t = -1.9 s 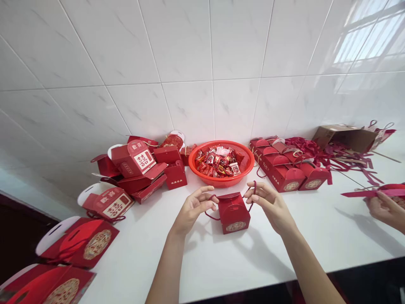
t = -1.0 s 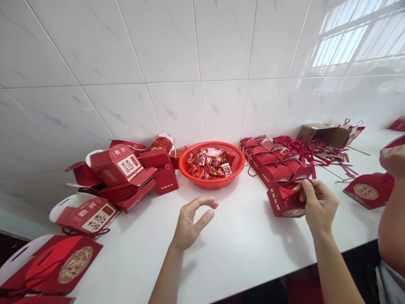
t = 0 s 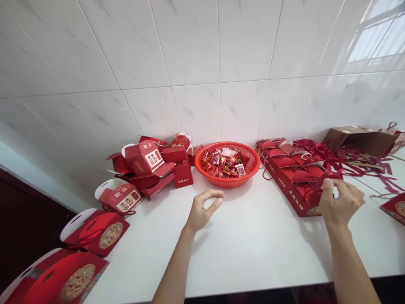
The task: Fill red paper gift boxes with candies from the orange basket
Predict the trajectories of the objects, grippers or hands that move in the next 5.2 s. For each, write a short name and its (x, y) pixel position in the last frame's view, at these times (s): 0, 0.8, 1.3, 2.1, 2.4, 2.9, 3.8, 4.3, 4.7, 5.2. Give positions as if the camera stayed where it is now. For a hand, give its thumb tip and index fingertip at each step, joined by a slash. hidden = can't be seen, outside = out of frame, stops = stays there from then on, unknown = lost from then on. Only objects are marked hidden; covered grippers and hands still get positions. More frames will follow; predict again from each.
red floral paper gift bag: (154, 177) (164, 183) (214, 214) (223, 210) (219, 207) stops
left hand: (222, 199)/(223, 197) (169, 195)/(168, 192) (203, 199)/(204, 196) (213, 195)/(219, 190) (210, 189)/(212, 188) (211, 190)/(214, 190) (212, 190)/(215, 191) (214, 192)/(215, 192) stops
right hand: (328, 179)/(322, 185) (262, 196)/(261, 203) (245, 200)/(243, 197) (232, 200)/(232, 196) (237, 167)/(234, 164) unknown

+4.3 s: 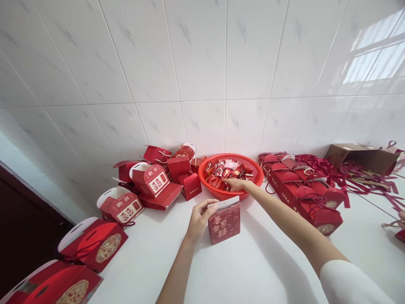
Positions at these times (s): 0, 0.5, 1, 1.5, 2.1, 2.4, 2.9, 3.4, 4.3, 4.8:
handful of red and gold wrapped candies: hidden hidden hidden hidden (238, 178) (240, 177) (237, 176) (218, 187) (239, 199) (241, 190)
left hand: (218, 205)/(219, 204) (220, 205)/(220, 205) (220, 206)/(220, 205) (220, 206)/(221, 205) (219, 206)/(220, 205) (219, 206)/(221, 204) (210, 200)/(217, 198) (216, 199)/(210, 188) (182, 259)/(183, 260) (215, 202)/(218, 200)
right hand: (229, 195)/(219, 181) (227, 194)/(221, 191) (225, 192)/(224, 188) unknown

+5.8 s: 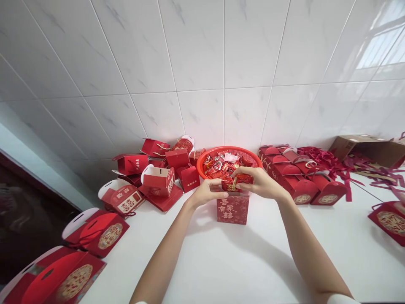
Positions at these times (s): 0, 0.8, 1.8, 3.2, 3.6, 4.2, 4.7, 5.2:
left hand: (230, 195)/(234, 187) (230, 197)/(233, 185) (229, 198)/(234, 186) (229, 198)/(233, 184) (229, 196)/(231, 184) (229, 194)/(229, 183) (225, 193)/(225, 192) (226, 196)/(224, 202)
right hand: (237, 184)/(233, 180) (242, 187)/(239, 189) (232, 186)/(226, 187) (227, 177)/(233, 181) (234, 173)/(237, 178) (245, 193)/(242, 187) (244, 196)/(242, 195) (247, 194)/(245, 200)

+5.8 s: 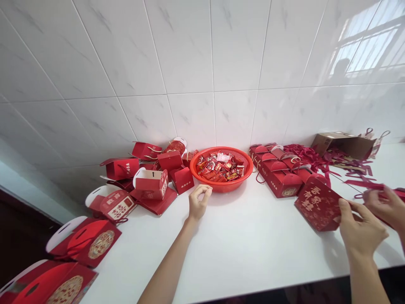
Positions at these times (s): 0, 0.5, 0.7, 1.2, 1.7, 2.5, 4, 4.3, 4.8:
red gift box with square double-happiness label: (151, 183) (151, 183) (152, 183) (160, 190) (225, 210) (218, 216) (223, 213) stops
red and orange candy packet: hidden hidden hidden hidden hidden hidden (209, 173) (207, 187) (190, 183)
left hand: (209, 189)/(211, 195) (196, 184)/(197, 188) (159, 184)/(161, 174) (152, 182)/(156, 187) (213, 200)/(215, 208) (217, 223)/(212, 195) (200, 183)/(206, 185) (206, 186)/(208, 186) (189, 184)/(189, 182)
right hand: (339, 195)/(340, 204) (330, 186)/(333, 191) (286, 180)/(284, 183) (238, 190)/(236, 193) (231, 199)/(225, 200) (230, 209)/(232, 201) (212, 173)/(206, 168) (212, 186)/(203, 184) (218, 186)/(218, 183)

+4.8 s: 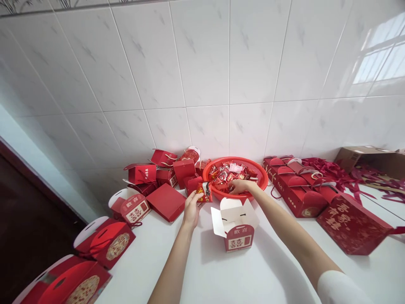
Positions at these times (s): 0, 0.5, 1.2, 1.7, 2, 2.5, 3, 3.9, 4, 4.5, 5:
dark red and gold candy packet: hidden hidden hidden hidden hidden hidden (228, 176) (229, 202) (233, 210) (230, 221) (230, 221)
right hand: (231, 197)/(231, 193) (224, 197)/(230, 198) (229, 194)/(227, 195) (226, 176)/(231, 181) (228, 172)/(240, 178) (228, 171)/(241, 177) (226, 180)/(234, 177) (237, 203)/(233, 204) (244, 211)/(239, 216) (239, 180)/(237, 182) unknown

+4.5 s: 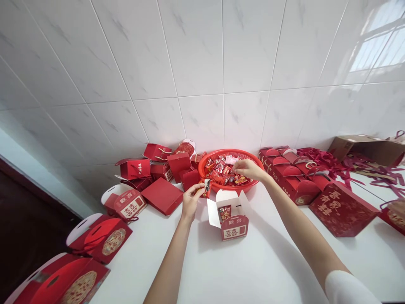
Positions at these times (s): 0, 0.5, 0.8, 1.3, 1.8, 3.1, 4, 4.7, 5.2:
small red wrapped candy: hidden hidden hidden (229, 163) (227, 180) hidden hidden hidden hidden
left hand: (206, 188)/(204, 185) (205, 189)/(204, 186) (206, 190)/(205, 186) (206, 190)/(205, 187) (206, 189)/(206, 185) (222, 200)/(224, 192) (226, 208)/(223, 198) (234, 218)/(232, 217) (233, 210)/(226, 197)

